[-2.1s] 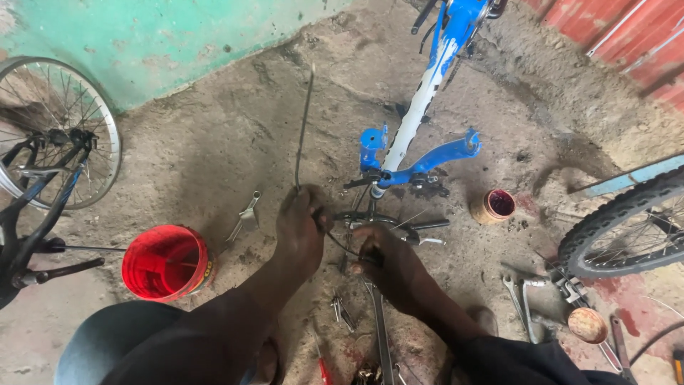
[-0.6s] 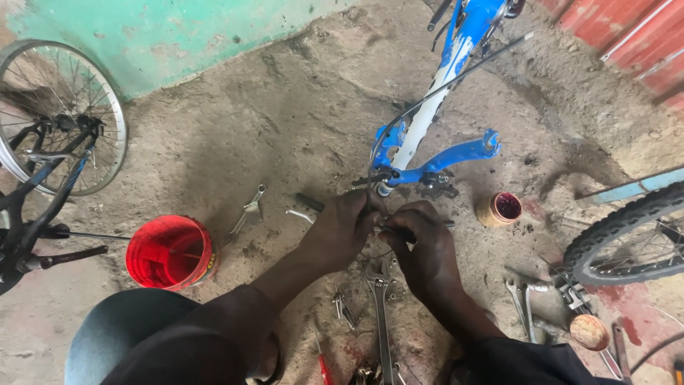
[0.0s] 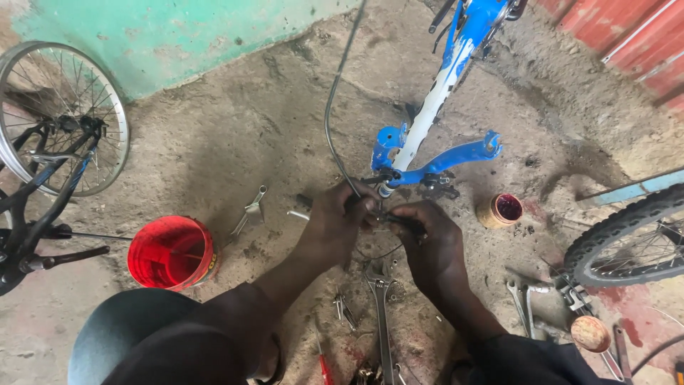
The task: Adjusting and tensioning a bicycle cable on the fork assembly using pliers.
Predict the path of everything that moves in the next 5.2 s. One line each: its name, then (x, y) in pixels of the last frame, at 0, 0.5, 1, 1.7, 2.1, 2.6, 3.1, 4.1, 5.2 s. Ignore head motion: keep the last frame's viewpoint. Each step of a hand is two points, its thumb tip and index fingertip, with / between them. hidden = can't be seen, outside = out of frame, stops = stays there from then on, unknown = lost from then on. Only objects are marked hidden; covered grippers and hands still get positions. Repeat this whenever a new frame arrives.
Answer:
black brake cable housing: (328, 123) (301, 117) (309, 119) (320, 134) (321, 162) (375, 146) (400, 174) (401, 260) (374, 257)
left hand: (367, 199)/(377, 199) (367, 189)/(376, 190) (370, 194)/(380, 193) (368, 214)/(378, 217) (373, 222)/(377, 228) (381, 238)/(382, 241) (387, 252)/(386, 256) (378, 321)/(378, 319) (397, 276)/(394, 288)
right hand: (392, 224)/(394, 214) (406, 208)/(398, 199) (394, 220)/(393, 209) (382, 232)/(387, 225) (374, 232)/(371, 229) (380, 220)/(373, 219) (379, 223)/(377, 232) (390, 288)/(387, 294) (399, 293)/(402, 282)

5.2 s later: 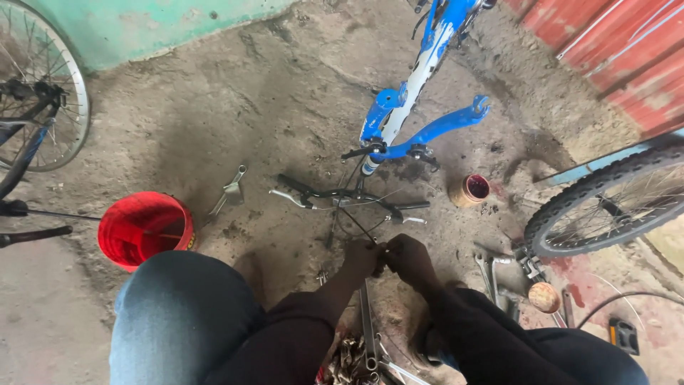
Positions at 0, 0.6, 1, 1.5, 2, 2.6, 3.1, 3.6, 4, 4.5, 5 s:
black brake cable housing: (360, 227) (361, 229) (313, 213) (291, 178) (283, 173) (274, 144) (338, 189) (337, 189) (336, 190) (331, 189) (325, 187)
left hand: (382, 244)/(380, 256) (373, 235)/(381, 248) (328, 230)/(337, 233) (305, 193)/(312, 200) (297, 190)/(308, 198) (300, 165)/(318, 166) (338, 207)/(349, 210) (341, 203)/(353, 205) (340, 204)/(352, 205) (336, 202)/(349, 205) (333, 206)/(348, 211)
right hand: (386, 257)/(388, 248) (386, 254)/(389, 247) (351, 251)/(351, 252) (318, 237)/(322, 235) (333, 222)/(336, 216) (335, 234)/(332, 240) (389, 207)/(381, 198) (436, 155)/(433, 161) (436, 149)/(436, 159) (407, 186)/(402, 181) (354, 227)/(346, 225)

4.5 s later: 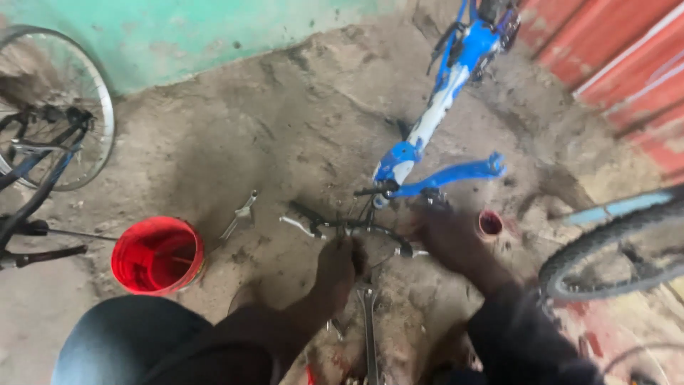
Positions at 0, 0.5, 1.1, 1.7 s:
black brake cable housing: (342, 233) (336, 233) (326, 212) (331, 203)
left hand: (346, 245)/(359, 250) (343, 250)/(357, 256) (331, 225)/(348, 223) (336, 222)/(353, 216)
right hand: (419, 236)/(413, 230) (363, 279)/(356, 276) (369, 257)/(365, 259) (366, 257)/(362, 265)

